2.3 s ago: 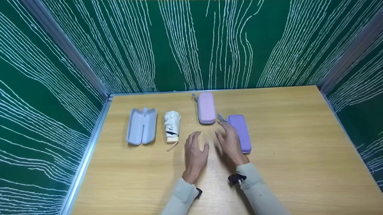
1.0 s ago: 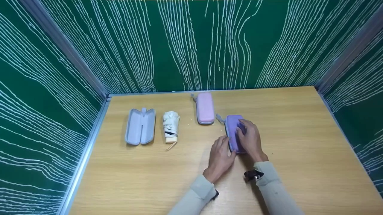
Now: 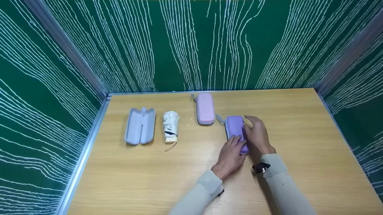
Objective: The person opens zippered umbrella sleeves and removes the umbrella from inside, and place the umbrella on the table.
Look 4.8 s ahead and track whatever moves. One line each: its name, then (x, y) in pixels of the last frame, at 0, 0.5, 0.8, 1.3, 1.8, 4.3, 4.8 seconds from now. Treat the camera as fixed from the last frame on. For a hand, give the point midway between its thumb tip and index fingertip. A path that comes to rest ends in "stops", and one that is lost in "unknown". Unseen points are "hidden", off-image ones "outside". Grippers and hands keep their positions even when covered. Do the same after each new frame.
left hand: (252, 146) (254, 147) (254, 148) (250, 148) (248, 147) (243, 151) (243, 151)
right hand: (252, 119) (248, 115) (244, 114) (241, 115) (241, 116) (241, 120) (241, 121)

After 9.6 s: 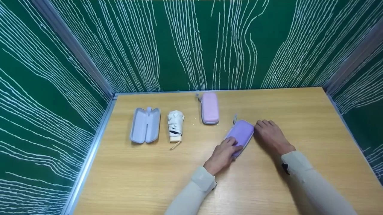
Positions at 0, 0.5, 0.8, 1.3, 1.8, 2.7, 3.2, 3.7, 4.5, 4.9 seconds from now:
left hand: (247, 151) (248, 151) (249, 150) (250, 149) (251, 148) (248, 147) (249, 146) (250, 147) stops
right hand: (266, 127) (265, 129) (264, 130) (262, 132) (262, 135) (262, 136) (260, 139) (260, 141) (262, 145) (262, 146)

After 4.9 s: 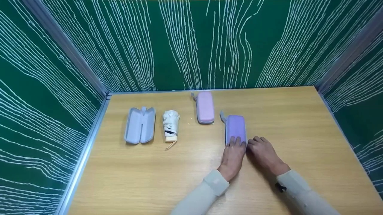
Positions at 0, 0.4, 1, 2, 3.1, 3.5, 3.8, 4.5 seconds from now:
left hand: (248, 144) (249, 144) (249, 145) (250, 146) (252, 144) (254, 144) (254, 143) (257, 143)
right hand: (257, 145) (258, 146) (258, 148) (259, 149) (265, 152) stops

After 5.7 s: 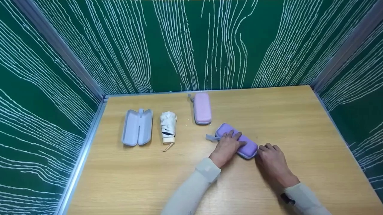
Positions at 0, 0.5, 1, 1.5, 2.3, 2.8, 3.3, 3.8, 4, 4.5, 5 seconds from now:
left hand: (249, 143) (250, 142) (250, 142) (250, 142) (247, 141) (240, 139) stops
right hand: (266, 152) (267, 154) (267, 154) (265, 154) (264, 154) (264, 154) (262, 155) (261, 155) (261, 155) (258, 155) (253, 154)

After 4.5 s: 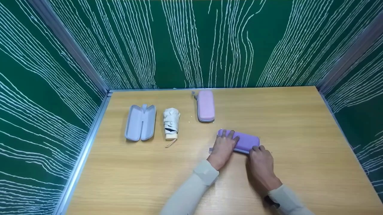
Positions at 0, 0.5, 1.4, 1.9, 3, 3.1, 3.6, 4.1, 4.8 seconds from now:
right hand: (261, 154) (256, 153) (252, 151) (248, 150) (241, 150) (242, 150) (253, 143) stops

